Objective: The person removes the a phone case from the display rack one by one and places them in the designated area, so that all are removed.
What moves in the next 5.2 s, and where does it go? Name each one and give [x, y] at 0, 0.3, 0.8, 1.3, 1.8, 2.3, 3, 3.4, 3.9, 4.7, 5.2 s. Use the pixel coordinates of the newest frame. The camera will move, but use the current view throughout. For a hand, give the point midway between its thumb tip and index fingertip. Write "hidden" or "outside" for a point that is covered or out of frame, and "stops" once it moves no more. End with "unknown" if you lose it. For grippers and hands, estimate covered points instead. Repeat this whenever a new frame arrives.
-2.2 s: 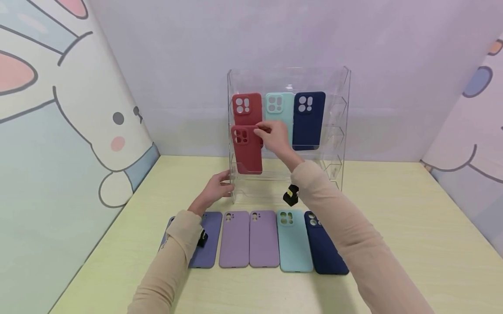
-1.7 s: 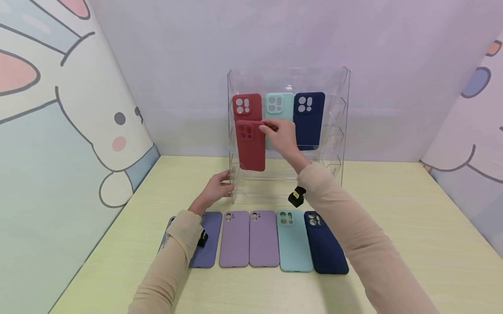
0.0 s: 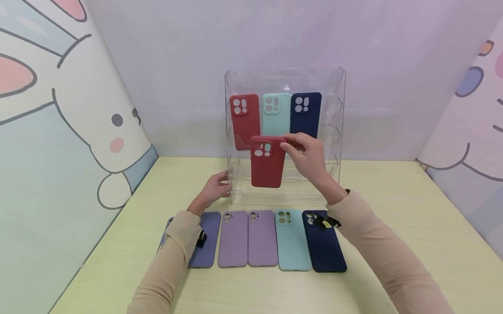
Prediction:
red phone case: [267, 161] [271, 168] [279, 176] [286, 183] [295, 192] [308, 201] [339, 214] [352, 223] [366, 232] [359, 235] [356, 240]
right hand: [282, 140] [287, 147] [297, 156] [306, 165] [317, 173] [330, 183] [360, 199] [371, 203] [382, 204] [365, 206] [358, 212]

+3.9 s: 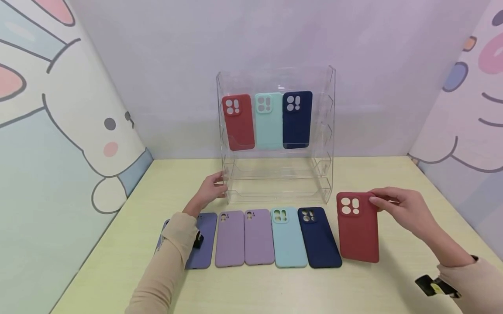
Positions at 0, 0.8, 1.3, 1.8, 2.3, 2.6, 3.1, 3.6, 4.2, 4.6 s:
red phone case: [358, 227] [353, 231] [350, 235] stops
right hand: [374, 199] [358, 201] [352, 208] [350, 187] [342, 161] [335, 141] [324, 110] [315, 91] stops

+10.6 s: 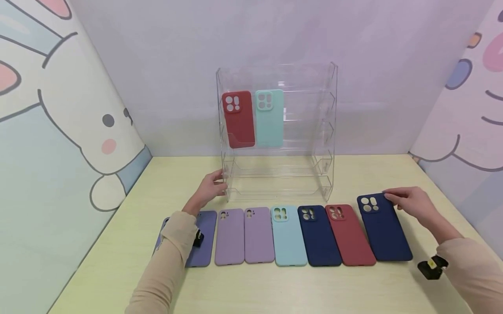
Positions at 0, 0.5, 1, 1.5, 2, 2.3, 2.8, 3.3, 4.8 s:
right hand: [390, 194] [386, 203] [387, 203] [380, 196] [370, 186] [362, 180] [346, 170] [333, 159] [293, 114]

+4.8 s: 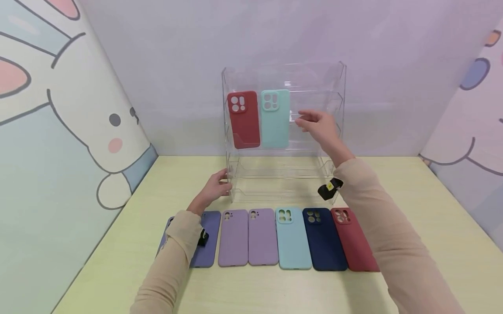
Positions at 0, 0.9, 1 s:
right hand: [299, 114] [291, 94] [290, 94]

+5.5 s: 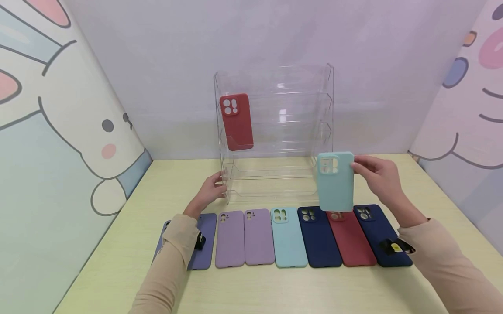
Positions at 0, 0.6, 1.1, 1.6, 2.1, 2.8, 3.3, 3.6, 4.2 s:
mint green phone case: [336, 181] [359, 195] [383, 205] [410, 218] [417, 227] [407, 228] stops
right hand: [354, 162] [381, 171] [403, 180] [423, 191] [424, 203] [420, 202] [403, 191] [390, 186] [361, 172]

